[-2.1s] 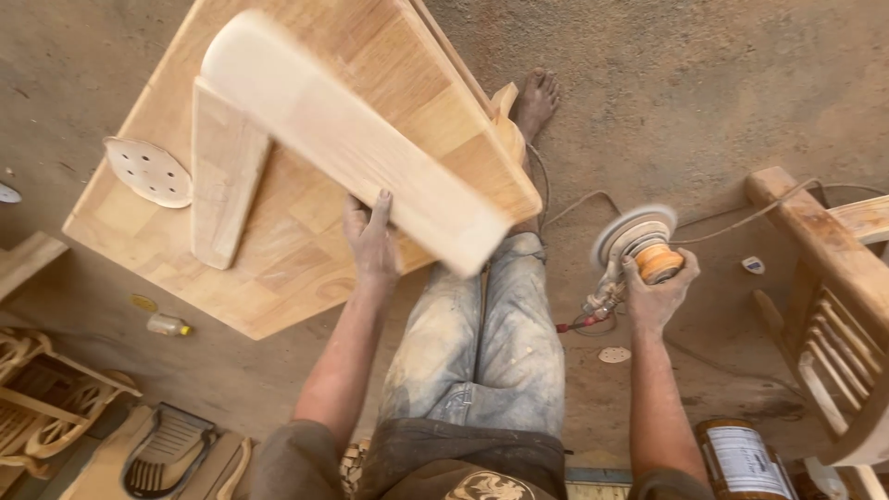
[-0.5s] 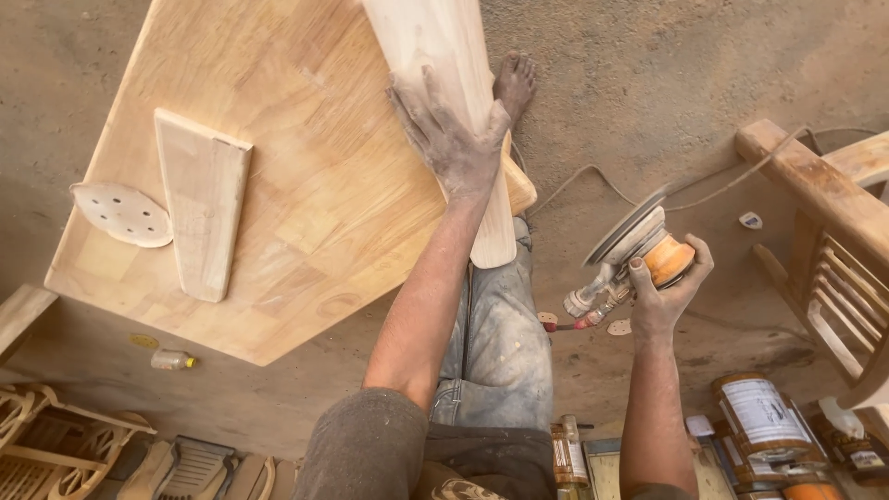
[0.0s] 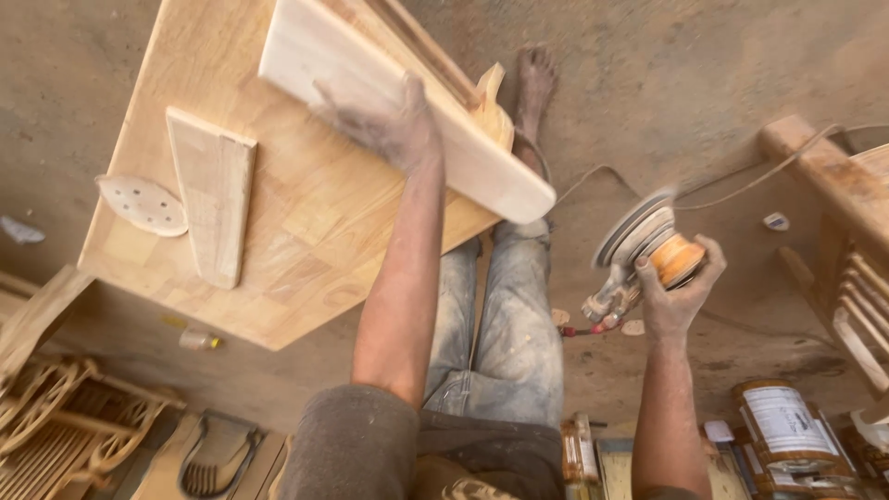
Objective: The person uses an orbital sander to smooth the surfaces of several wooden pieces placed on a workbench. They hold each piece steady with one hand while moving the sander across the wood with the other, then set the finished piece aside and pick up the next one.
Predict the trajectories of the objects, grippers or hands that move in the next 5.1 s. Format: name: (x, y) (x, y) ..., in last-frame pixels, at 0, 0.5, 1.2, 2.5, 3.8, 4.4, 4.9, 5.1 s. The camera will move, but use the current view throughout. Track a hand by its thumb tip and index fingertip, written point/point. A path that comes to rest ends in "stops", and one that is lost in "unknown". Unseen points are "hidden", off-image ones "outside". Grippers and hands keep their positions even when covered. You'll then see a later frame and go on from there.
orange orbital sander with air hose: (651, 247) (675, 220) (619, 75) outside outside (721, 59) (600, 187) (607, 191)
long tapered pale wooden plank: (396, 108) (443, 91) (439, 73) (410, 66) (394, 75) stops
left hand: (414, 76)/(314, 88) (447, 81)/(391, 48) (460, 96)/(395, 66) (459, 92)/(383, 73) (482, 110)/(377, 95) (424, 76)/(354, 43) (411, 87)/(353, 50) (415, 82)/(352, 45)
right hand: (641, 262)/(698, 241) (663, 234)/(716, 206) (622, 79)/(673, 28) (615, 18)/outside (484, 37)/outside (711, 73)/(775, 27) (603, 192)/(628, 157) (609, 193)/(627, 164)

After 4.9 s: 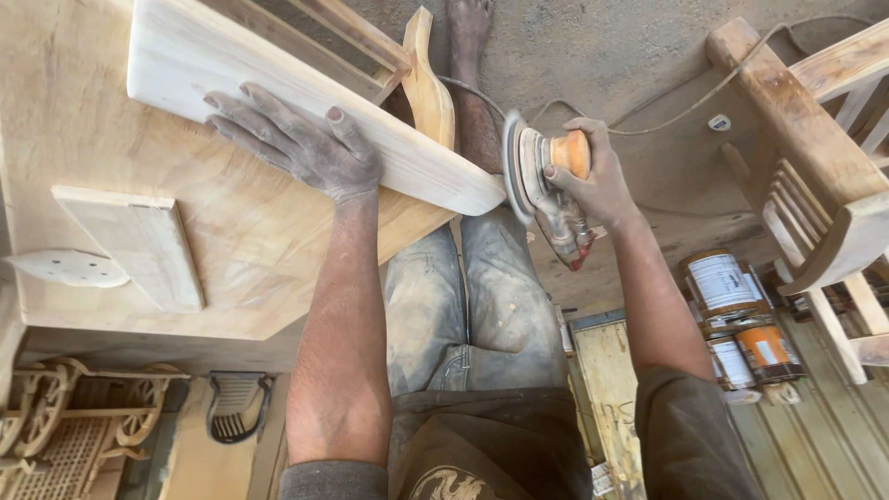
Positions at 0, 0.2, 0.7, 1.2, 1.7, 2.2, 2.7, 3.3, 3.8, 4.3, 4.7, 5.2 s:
orange orbital sander with air hose: (545, 164) (553, 166) (485, 129) (524, 220) (535, 193) (514, 176) (517, 168) (498, 175) (505, 154) (511, 151) (483, 118) (478, 107)
long tapered pale wooden plank: (299, 104) (300, 109) (292, 105) (298, 106) (295, 107) (301, 117) (339, 127) (331, 123) (335, 127) (335, 113) (335, 112) (323, 99)
left hand: (328, 115)/(249, 90) (330, 109)/(246, 86) (290, 95)/(213, 73) (305, 96)/(230, 77) (318, 121)/(250, 129) (325, 132)/(259, 143) (331, 131)/(272, 142) (338, 131)/(277, 142) (346, 131)/(283, 142) (354, 130)/(289, 144) (358, 128)/(291, 139) (368, 121)/(298, 128)
right hand: (548, 171)/(570, 128) (555, 170)/(570, 133) (486, 136)/(502, 100) (526, 226)/(531, 182) (541, 207)/(551, 156) (526, 189)/(526, 132) (527, 188)/(536, 133) (505, 198)/(527, 139) (514, 173)/(512, 113) (514, 168)/(509, 112) (497, 137)/(496, 83) (484, 120)/(488, 62)

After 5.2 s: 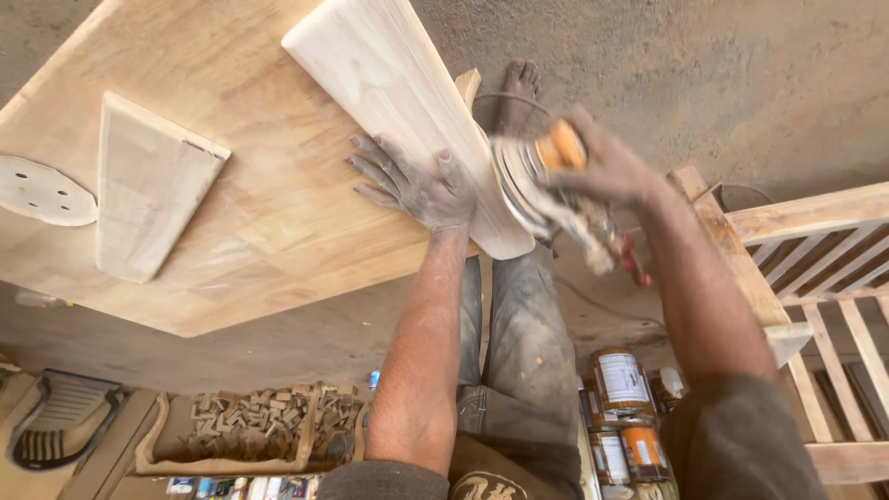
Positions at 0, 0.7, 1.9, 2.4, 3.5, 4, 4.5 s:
orange orbital sander with air hose: (536, 171) (526, 146) (537, 71) (516, 14) (445, 0) (513, 166) (541, 233)
long tapered pale wooden plank: (410, 118) (410, 121) (439, 109) (434, 112) (410, 123) (397, 123) (390, 124)
left hand: (443, 150)/(374, 134) (443, 155)/(380, 141) (469, 148)/(405, 132) (465, 151)/(403, 134) (438, 156)/(374, 141) (420, 158)/(353, 142) (411, 149)/(342, 128)
right hand: (542, 183)/(553, 140) (530, 166)/(541, 113) (531, 68)/outside (512, 32)/outside (447, 23)/outside (512, 186)/(531, 131) (542, 245)/(560, 206)

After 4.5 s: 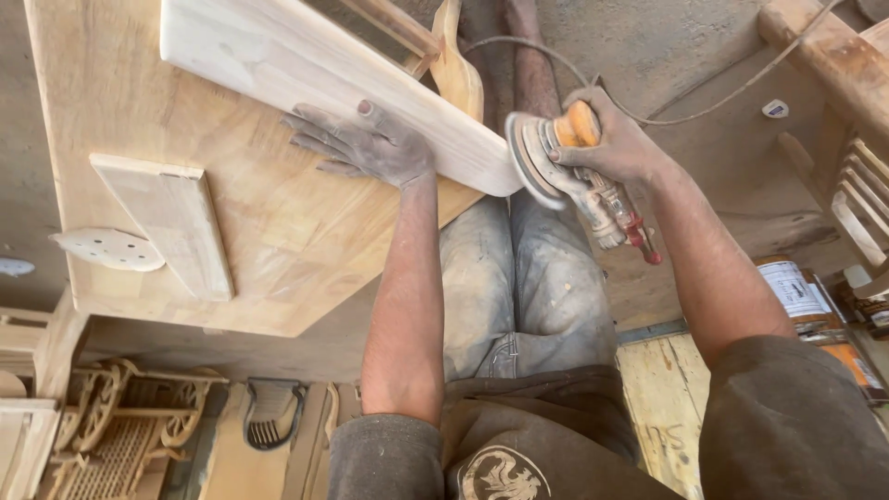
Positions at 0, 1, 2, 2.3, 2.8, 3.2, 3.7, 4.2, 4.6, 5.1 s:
orange orbital sander with air hose: (553, 146) (553, 182) outside outside (596, 161) (638, 160) (521, 180) (518, 141) (516, 103) (512, 93)
long tapered pale wooden plank: (333, 86) (330, 83) (360, 35) (366, 43) (369, 65) (345, 82) (331, 77) (330, 83) (339, 87) (353, 84)
left hand: (359, 104)/(296, 110) (337, 112)/(280, 108) (395, 88)/(347, 68) (392, 89)/(344, 69) (379, 98)/(327, 84) (451, 107)/(423, 49) (348, 53)/(260, 38) (349, 62)/(263, 39) (355, 80)/(282, 56) (325, 84)/(256, 93)
right hand: (555, 159)/(569, 105) (546, 209)/(581, 168) outside outside (592, 189)/(610, 136) (617, 186)/(672, 146) (498, 212)/(528, 184) (502, 171)/(544, 108) (525, 119)/(556, 53) (510, 115)/(550, 58)

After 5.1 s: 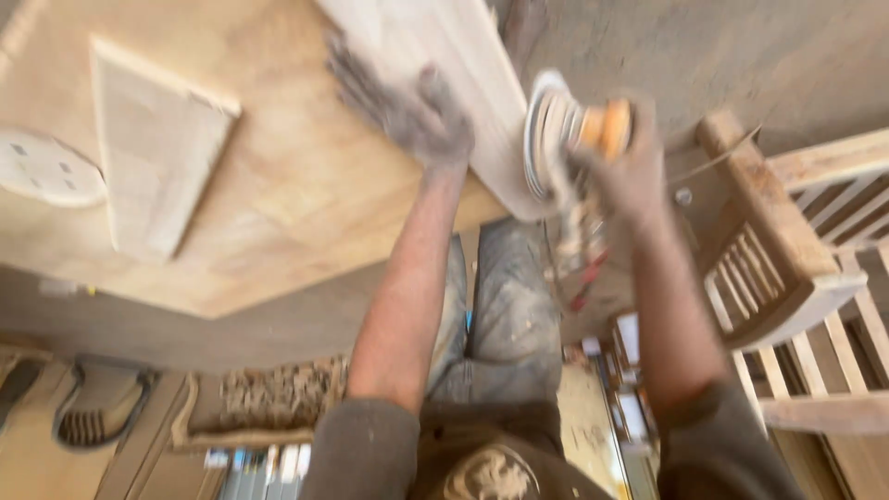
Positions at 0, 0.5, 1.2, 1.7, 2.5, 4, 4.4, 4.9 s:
orange orbital sander with air hose: (572, 132) (567, 82) (574, 12) outside outside (555, 94) (528, 161) (554, 180)
long tapered pale wooden plank: (451, 76) (438, 61) (454, 46) (446, 48) (453, 45) (433, 72) (417, 59) (419, 69)
left hand: (426, 66)/(340, 47) (430, 71)/(358, 46) (441, 77)/(381, 43) (445, 80)/(383, 49) (442, 79)/(380, 43) (403, 88)/(361, 41) (397, 80)/(349, 33) (392, 83)/(345, 36)
right hand: (569, 151)/(611, 113) (558, 98)/(612, 34) (561, 33)/outside outside outside (551, 121)/(603, 56) (519, 204)/(554, 162) (531, 201)/(583, 166)

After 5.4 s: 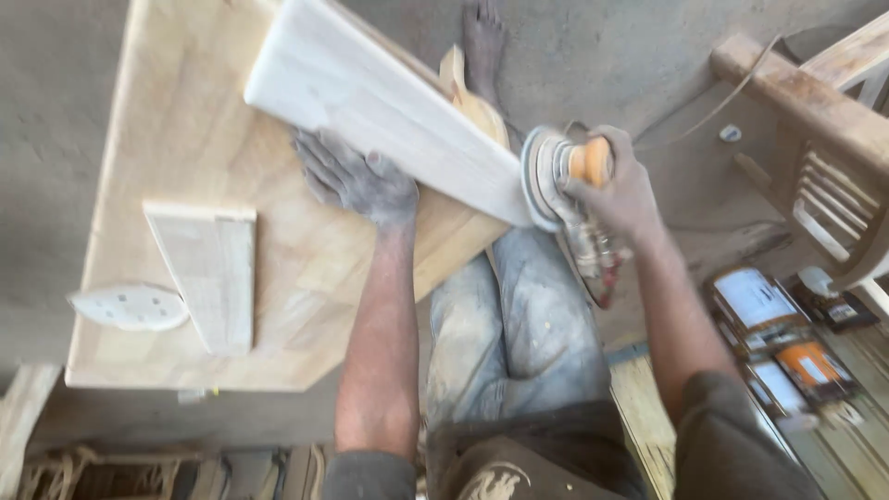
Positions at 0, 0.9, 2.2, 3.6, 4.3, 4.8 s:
orange orbital sander with air hose: (564, 169) (596, 180) (578, 203) (615, 157) (617, 169) (623, 156)
long tapered pale wooden plank: (389, 125) (374, 132) (527, 232) (343, 188) (370, 193) (453, 170)
left hand: (371, 152)/(317, 132) (356, 156)/(299, 131) (511, 287)/(537, 176) (351, 220)/(292, 227) (400, 208)/(430, 170) (462, 207)/(453, 140)
right hand: (557, 179)/(589, 127) (583, 204)/(614, 169) (563, 221)/(600, 204) (607, 185)/(642, 153) (605, 194)/(643, 163) (618, 173)/(649, 147)

